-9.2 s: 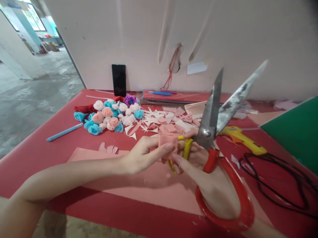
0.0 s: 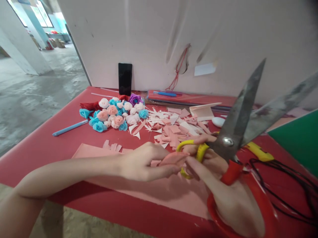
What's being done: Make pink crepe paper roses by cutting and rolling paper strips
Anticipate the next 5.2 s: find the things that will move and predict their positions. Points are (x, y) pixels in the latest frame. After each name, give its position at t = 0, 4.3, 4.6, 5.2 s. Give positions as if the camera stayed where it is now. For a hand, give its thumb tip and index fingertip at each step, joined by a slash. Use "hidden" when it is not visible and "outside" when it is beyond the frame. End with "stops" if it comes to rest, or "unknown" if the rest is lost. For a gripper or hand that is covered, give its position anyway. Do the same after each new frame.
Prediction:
large scissors with red and yellow handles: (227, 143) hidden (179, 145) (210, 131)
small folded pink crepe paper piece: (173, 159) (160, 125) (156, 122) (172, 151)
left hand: (178, 167)/(168, 176) (161, 130)/(152, 144) (157, 125)/(149, 137) (175, 158)/(165, 167)

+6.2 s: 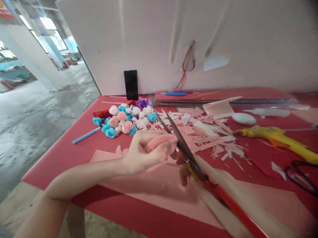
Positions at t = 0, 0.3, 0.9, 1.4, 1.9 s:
large scissors with red and yellow handles: (191, 164) (192, 164) (225, 130) (239, 143) (261, 144)
small folded pink crepe paper piece: (163, 142) (163, 142) (173, 141) (182, 171) (192, 168)
left hand: (173, 142)/(164, 160) (175, 141)/(158, 159) (178, 145)/(168, 158) (191, 177)/(180, 180) (193, 171)/(184, 175)
right hand: (190, 168)/(186, 176) (185, 172)/(182, 174) (196, 151)/(190, 150) (194, 164)/(198, 169) (200, 157)/(207, 154)

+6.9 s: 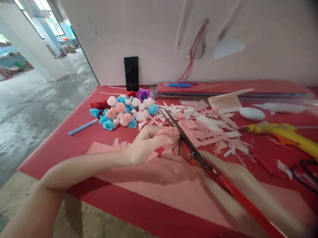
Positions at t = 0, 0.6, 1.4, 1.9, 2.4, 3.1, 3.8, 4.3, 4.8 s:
large scissors with red and yellow handles: hidden (221, 128) (267, 132) (267, 151) (228, 132) (221, 140) (205, 142) (186, 157) (185, 157)
small folded pink crepe paper piece: (168, 136) (179, 147) (196, 158) (195, 172) (191, 154) (192, 150) (164, 117) (160, 115) (159, 116)
left hand: (178, 138)/(171, 157) (190, 149)/(183, 165) (201, 163)/(206, 174) (198, 173)/(194, 177) (188, 154)/(185, 157) (188, 150)/(183, 150) (161, 114)/(156, 128) (157, 112)/(155, 123) (157, 114)/(156, 124)

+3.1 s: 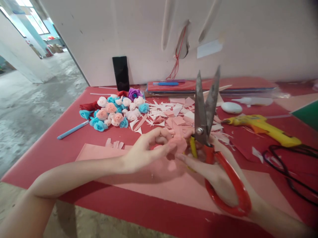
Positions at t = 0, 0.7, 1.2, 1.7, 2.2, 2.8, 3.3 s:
large scissors with red and yellow handles: (201, 134) (188, 136) (172, 151) stops
small folded pink crepe paper piece: (177, 145) (152, 115) (148, 114) (148, 115) (147, 114) stops
left hand: (174, 145)/(170, 145) (149, 112)/(144, 126) (145, 111)/(144, 121) (146, 112)/(145, 122) (145, 112)/(145, 122) (144, 110)/(144, 120) (144, 111)/(143, 120)
right hand: (176, 151)/(184, 139) (179, 154)/(161, 153) (179, 185)/(155, 189) (179, 184)/(156, 192) (180, 185)/(153, 191) (180, 185)/(154, 193) (181, 187)/(153, 195)

